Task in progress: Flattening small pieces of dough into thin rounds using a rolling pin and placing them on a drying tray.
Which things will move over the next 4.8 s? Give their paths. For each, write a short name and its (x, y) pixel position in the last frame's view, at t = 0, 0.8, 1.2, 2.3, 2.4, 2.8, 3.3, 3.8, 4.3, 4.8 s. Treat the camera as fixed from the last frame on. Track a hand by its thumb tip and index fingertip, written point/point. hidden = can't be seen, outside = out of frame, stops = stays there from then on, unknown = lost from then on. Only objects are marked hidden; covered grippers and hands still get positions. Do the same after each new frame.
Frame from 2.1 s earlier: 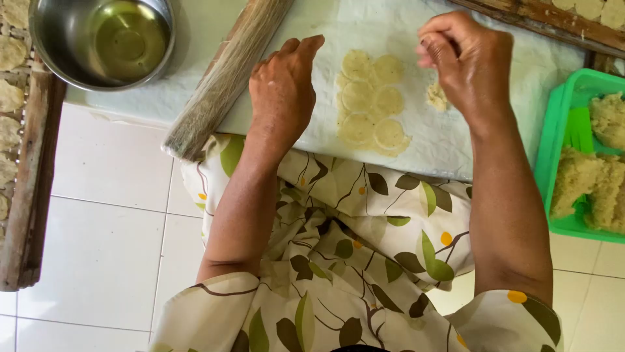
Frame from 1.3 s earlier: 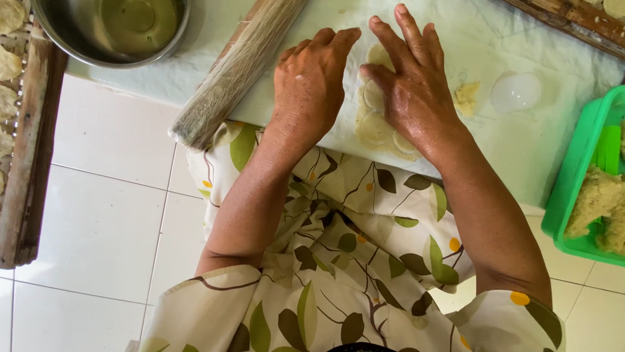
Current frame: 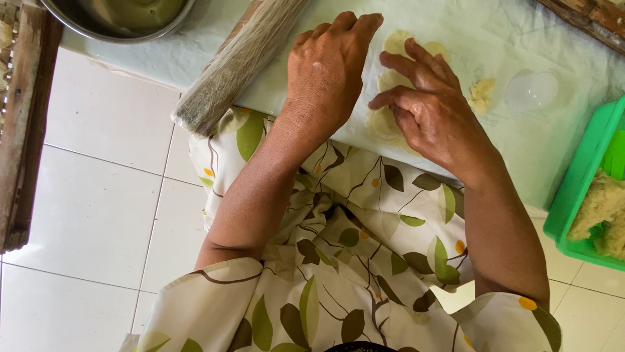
clump of dough trimmings: hidden hidden (374, 134) hidden hidden (412, 145) (406, 147) (420, 157) (444, 138) (481, 105)
right hand: (396, 110)/(375, 107) (387, 155)/(384, 151) (410, 135)/(386, 134) (420, 152)/(393, 139) (417, 154)/(387, 142) (456, 153)/(430, 149) (437, 153)/(424, 142) (446, 170)/(433, 161) (472, 150)/(459, 140) (507, 127)/(503, 122)

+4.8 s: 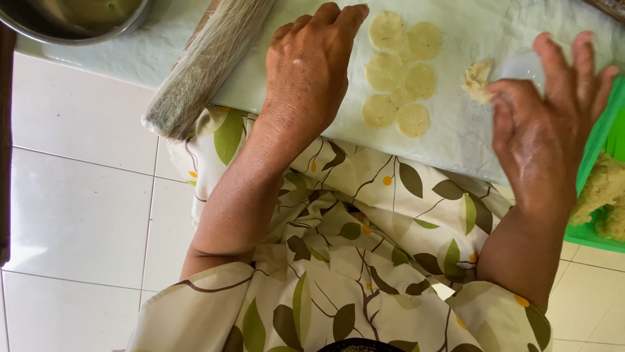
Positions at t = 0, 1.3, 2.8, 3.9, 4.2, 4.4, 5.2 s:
clump of dough trimmings: (478, 88) (465, 88) stops
small strip of dough trimming: (400, 83) (400, 83) (400, 83) (391, 106) (391, 107) (397, 109) (406, 125)
left hand: (327, 50)/(358, 7) (394, 54)/(394, 57) (384, 63)/(400, 53) stops
right hand: (506, 110)/(501, 104) (512, 86)/(478, 73) (452, 93)/(421, 73) (427, 114)/(390, 101) (422, 118)/(392, 105) (431, 113)/(411, 108) (417, 129)/(414, 118)

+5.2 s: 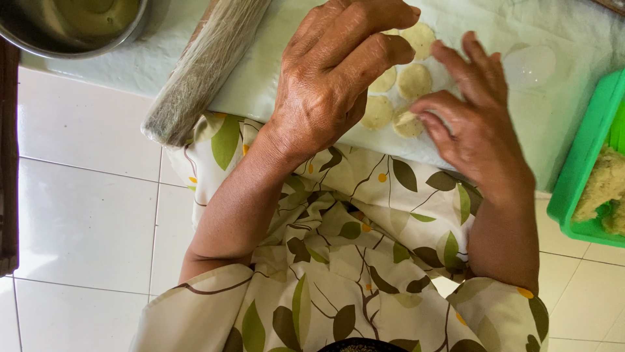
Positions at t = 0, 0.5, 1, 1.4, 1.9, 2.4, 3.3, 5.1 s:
thin dough round: (408, 125) (408, 125) hidden hidden hidden hidden hidden (382, 125)
small strip of dough trimming: (406, 117) (481, 99) stops
left hand: (380, 56)/(401, 47) (378, 61)/(400, 52) (460, 122)/(480, 120) (461, 159)/(449, 167) (463, 148)/(472, 160) (410, 34)/outside outside outside
right hand: (418, 122)/(415, 111) (529, 77)/(523, 73) (489, 13)/outside (181, 6)/outside outside outside (455, 75)/outside (369, 134)/(383, 116)

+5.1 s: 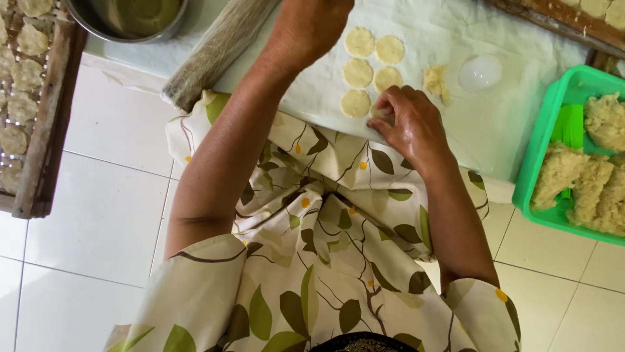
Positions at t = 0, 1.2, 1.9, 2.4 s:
thin dough round: (381, 113) (401, 123) (391, 122) (414, 119)
left hand: outside/(340, 4) (377, 33)/outside (374, 29)/outside (374, 26)/outside
right hand: (370, 125)/(382, 109) (387, 137)/(396, 112) (376, 134)/(388, 105) (426, 124)/(431, 101)

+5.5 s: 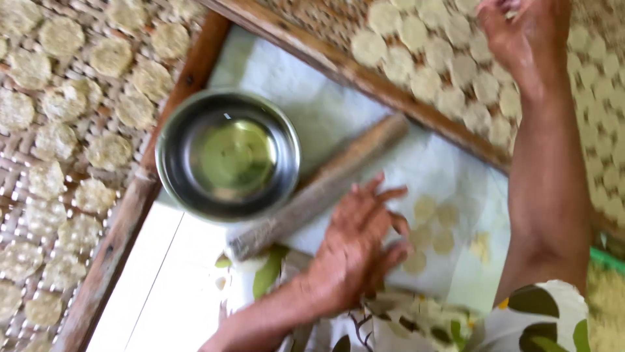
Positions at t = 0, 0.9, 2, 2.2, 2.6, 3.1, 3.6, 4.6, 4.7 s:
thin dough round: (442, 242) (442, 242) (424, 258) (429, 256) (454, 241) (415, 91) (339, 52) (346, 29) (346, 27)
left hand: (403, 249)/(405, 230) (376, 240)/(395, 233) (379, 250)/(397, 242) (378, 250)/(398, 241) (375, 254)/(407, 249) (415, 287)/(446, 274) (423, 306)/(451, 292) stops
right hand: (497, 6)/(501, 1) (416, 272)/(426, 261) (425, 271)/(431, 241) (436, 264)/(441, 233) (477, 246)/(476, 216) (444, 64)/(434, 45) outside/(335, 2) outside outside

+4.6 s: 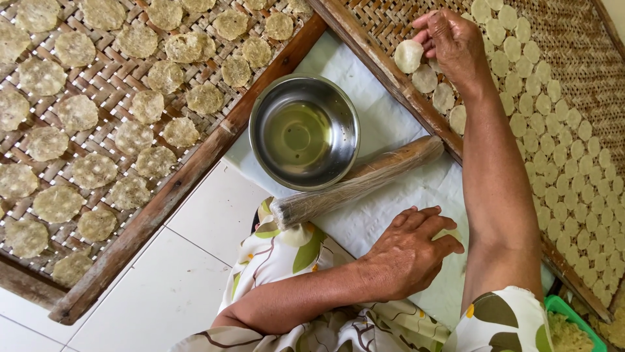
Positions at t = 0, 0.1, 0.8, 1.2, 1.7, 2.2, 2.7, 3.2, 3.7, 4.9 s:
thin dough round: (416, 275) (416, 275) (416, 275) (416, 275) (416, 275) (416, 275) (416, 275) (414, 269) (421, 260) (426, 31)
left hand: (433, 260)/(456, 248) (433, 260)/(456, 248) (434, 263)/(456, 252) (435, 263)/(455, 252) (435, 259)/(456, 247) (404, 202)/(439, 195) (388, 187)/(420, 182) (386, 188)/(415, 183) (391, 189)/(418, 185) (428, 236)/(451, 221)
right hand: (436, 18)/(418, 26) (435, 19)/(419, 25) (416, 51)/(414, 25) (421, 38)/(418, 21) (437, 37)/(417, 24) (464, 151)/(464, 149) (420, 260)/(426, 250) (397, 270)/(400, 255) (426, 252)/(423, 233) (445, 39)/(449, 20)

